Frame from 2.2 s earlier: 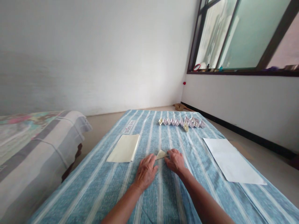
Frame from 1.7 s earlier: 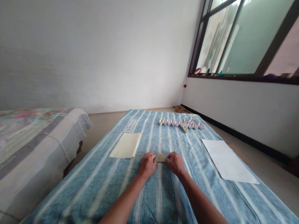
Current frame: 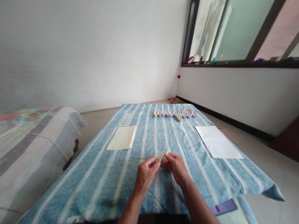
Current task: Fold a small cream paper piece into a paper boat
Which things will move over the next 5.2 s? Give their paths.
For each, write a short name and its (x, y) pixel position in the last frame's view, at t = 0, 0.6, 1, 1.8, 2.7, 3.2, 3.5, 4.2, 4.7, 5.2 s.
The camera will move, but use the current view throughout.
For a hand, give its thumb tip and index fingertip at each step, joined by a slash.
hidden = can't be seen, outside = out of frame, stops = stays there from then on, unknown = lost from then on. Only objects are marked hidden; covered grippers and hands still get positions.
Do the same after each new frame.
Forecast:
small folded cream paper: (162, 157) (162, 158) (161, 158) (160, 158) (158, 162) (157, 165) (158, 168) (157, 170) stops
left hand: (159, 162)/(159, 158) (161, 165)/(162, 161) (160, 165)/(161, 162) (159, 165)/(160, 161) (156, 165)/(157, 162) (156, 165)/(159, 159) (155, 166)/(159, 158) (157, 168)/(160, 160) (154, 169)/(159, 161) (155, 174)/(159, 160)
right hand: (165, 153)/(164, 159) (159, 159)/(161, 162) (157, 160)/(160, 160) (157, 160)/(158, 159) (159, 164)/(161, 150) (162, 167)/(158, 153) (164, 165)/(159, 156) (163, 165)/(156, 165) (163, 167)/(155, 167) (165, 172)/(156, 168)

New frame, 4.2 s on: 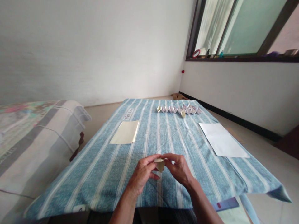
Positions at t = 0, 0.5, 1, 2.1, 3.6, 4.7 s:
left hand: (159, 163)/(162, 155) (157, 164)/(162, 156) (158, 169)/(162, 156) (163, 163)/(164, 165) (166, 163)/(164, 173) (164, 162)/(165, 165)
right hand: (166, 161)/(158, 160) (166, 162)/(157, 162) (168, 167)/(159, 163) (163, 165)/(158, 166) (164, 162)/(164, 165) (168, 159)/(168, 161)

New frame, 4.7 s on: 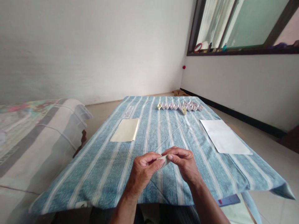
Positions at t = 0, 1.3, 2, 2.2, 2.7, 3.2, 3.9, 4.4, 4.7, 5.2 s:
small folded cream paper: (164, 161) (164, 162) (163, 159) (164, 155) (163, 155) (161, 156) (161, 150) (154, 153) (157, 154) (162, 158)
left hand: (164, 160)/(165, 162) (164, 163)/(162, 167) (161, 153)/(160, 159) (163, 152)/(162, 160) (165, 156)/(165, 163) (163, 158)/(161, 167) (160, 155)/(162, 166) (158, 155)/(159, 160) (160, 157)/(164, 159) (166, 161)/(169, 165)
right hand: (168, 157)/(167, 159) (170, 160)/(169, 161) (167, 153)/(168, 156) (168, 150)/(169, 154) (166, 148)/(168, 154) (165, 149)/(167, 155) (164, 153)/(161, 155) (160, 165)/(155, 161) (165, 157)/(164, 154) (165, 155)/(166, 161)

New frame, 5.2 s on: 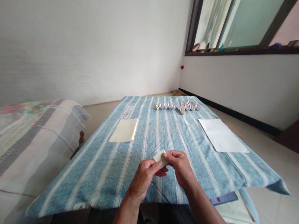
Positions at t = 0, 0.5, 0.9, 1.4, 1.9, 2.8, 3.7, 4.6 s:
left hand: (164, 160)/(168, 165) (166, 161)/(168, 167) (167, 161)/(169, 167) (163, 157)/(166, 164) (162, 156)/(164, 159) (158, 156)/(156, 152) (156, 157)/(152, 149) (156, 160)/(152, 148)
right hand: (163, 154)/(165, 161) (164, 154)/(167, 161) (164, 154)/(168, 161) (165, 151)/(167, 159) (166, 152)/(166, 152) (165, 154)/(167, 156) (165, 155)/(165, 158) (163, 156)/(162, 162)

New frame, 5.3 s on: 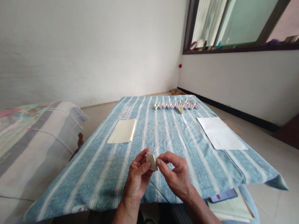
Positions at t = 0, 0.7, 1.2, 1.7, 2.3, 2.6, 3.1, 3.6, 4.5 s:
small folded cream paper: (152, 162) (151, 159) (152, 160) (155, 165) (155, 169) (155, 170) (157, 172) (157, 173) (159, 169)
left hand: (150, 163)/(147, 150) (147, 162)/(146, 152) (150, 162)/(147, 155) (151, 158)/(152, 157) (154, 161)/(156, 166) (155, 163)/(157, 168) (156, 165)/(157, 171) (158, 165)/(158, 170) (163, 169)/(157, 177)
right hand: (158, 161)/(156, 166) (158, 166)/(153, 165) (158, 165)/(154, 165) (160, 161)/(160, 167) (158, 164)/(159, 168) stops

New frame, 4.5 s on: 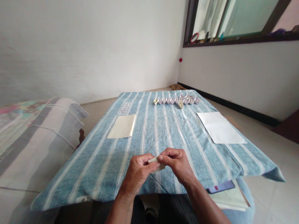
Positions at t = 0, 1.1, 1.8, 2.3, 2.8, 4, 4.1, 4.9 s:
small folded cream paper: (157, 162) (159, 161) (162, 155) (164, 154) (164, 155) (162, 154) (163, 155) (160, 155)
left hand: (162, 162)/(155, 170) (162, 162)/(160, 168) (161, 157)/(161, 164) (163, 158)/(162, 166) (162, 159)/(163, 169) (162, 161)/(160, 169) (162, 161)/(161, 170) (163, 156)/(163, 160)
right hand: (158, 157)/(160, 161) (160, 152)/(163, 159) (165, 146)/(168, 153) (166, 145)/(170, 153) (166, 146)/(170, 153) (164, 147)/(167, 154) (165, 146)/(168, 154) (163, 146)/(166, 154)

